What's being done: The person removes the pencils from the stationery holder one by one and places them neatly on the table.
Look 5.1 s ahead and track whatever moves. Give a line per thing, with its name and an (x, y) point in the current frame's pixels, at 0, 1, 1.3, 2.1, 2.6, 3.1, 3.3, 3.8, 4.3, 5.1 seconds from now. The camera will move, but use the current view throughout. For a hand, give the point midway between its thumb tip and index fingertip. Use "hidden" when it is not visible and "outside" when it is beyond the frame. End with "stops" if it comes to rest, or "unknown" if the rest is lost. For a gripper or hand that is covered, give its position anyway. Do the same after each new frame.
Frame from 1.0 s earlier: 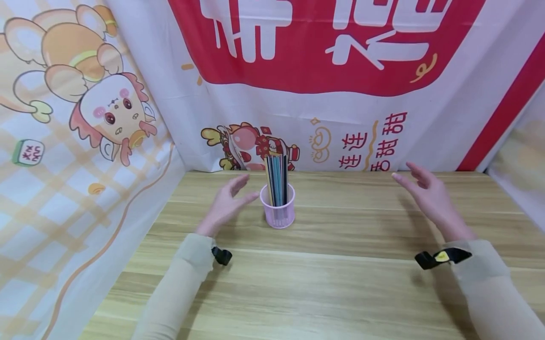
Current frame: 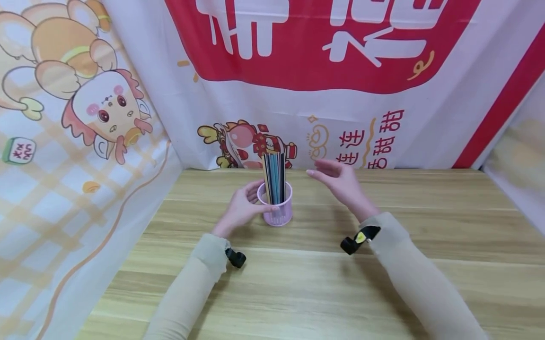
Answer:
black pencil: (283, 179) (283, 179) (284, 179) (285, 175) (291, 163) (305, 146) (312, 147) (315, 169) (307, 202) (304, 213)
right hand: (308, 166) (280, 175) (281, 174) (282, 169) (288, 153) (303, 137) (309, 137) (312, 159) (304, 188) (301, 198)

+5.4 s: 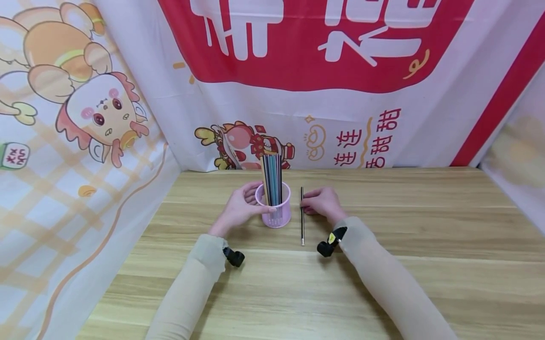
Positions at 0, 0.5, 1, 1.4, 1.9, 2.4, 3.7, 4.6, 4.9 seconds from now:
right hand: (298, 200) (297, 200) (298, 199) (300, 190) (301, 177) (292, 174) (276, 174) stops

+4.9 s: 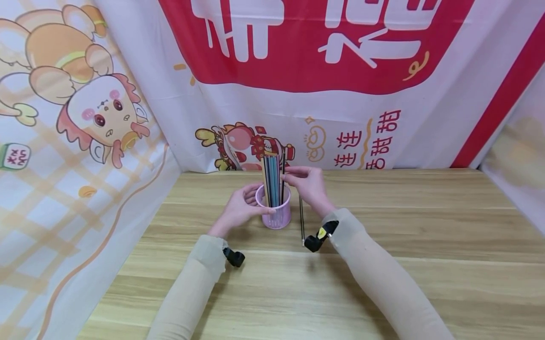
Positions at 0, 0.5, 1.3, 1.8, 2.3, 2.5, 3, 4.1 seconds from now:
black pencil: (283, 179) (285, 176) (302, 158) (317, 160) (321, 170) (322, 175) (321, 192) (316, 218)
right hand: (279, 173) (283, 166) (302, 147) (316, 146) (322, 155) (321, 159) (318, 175) (310, 201)

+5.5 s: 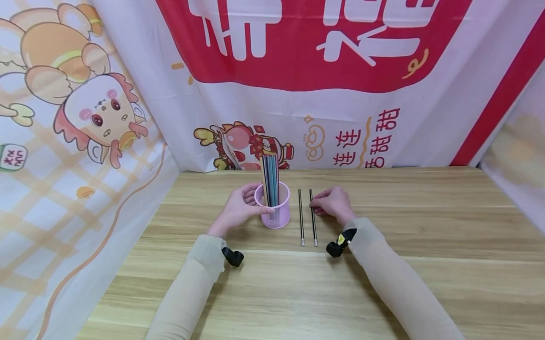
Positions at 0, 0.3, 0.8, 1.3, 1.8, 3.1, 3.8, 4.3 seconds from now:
right hand: (307, 201) (307, 201) (308, 200) (308, 190) (300, 174) (273, 174) stops

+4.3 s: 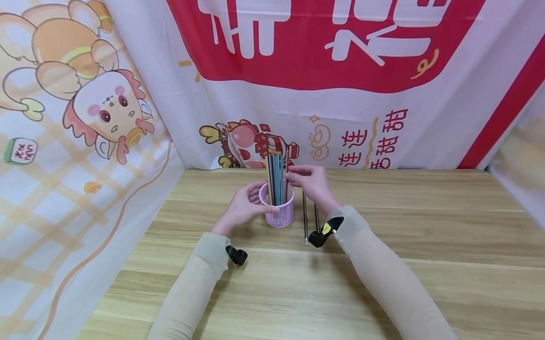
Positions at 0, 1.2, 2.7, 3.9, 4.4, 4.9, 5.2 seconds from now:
dark red pencil: (287, 176) (305, 158) (331, 193) (328, 216) stops
right hand: (282, 172) (303, 146) (327, 175) (322, 200) stops

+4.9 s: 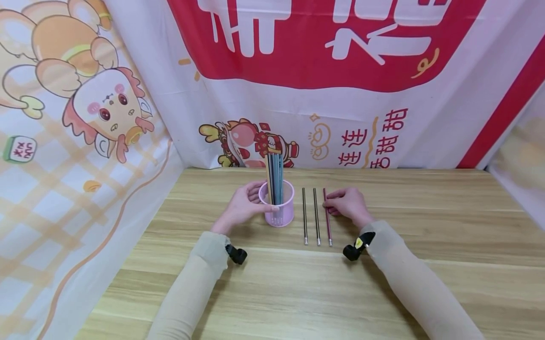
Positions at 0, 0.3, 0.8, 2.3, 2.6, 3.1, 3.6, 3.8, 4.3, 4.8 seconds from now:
right hand: (321, 201) (321, 200) (324, 192) (288, 177) (281, 177) (279, 174) (278, 174) (278, 173) (280, 173) (284, 171)

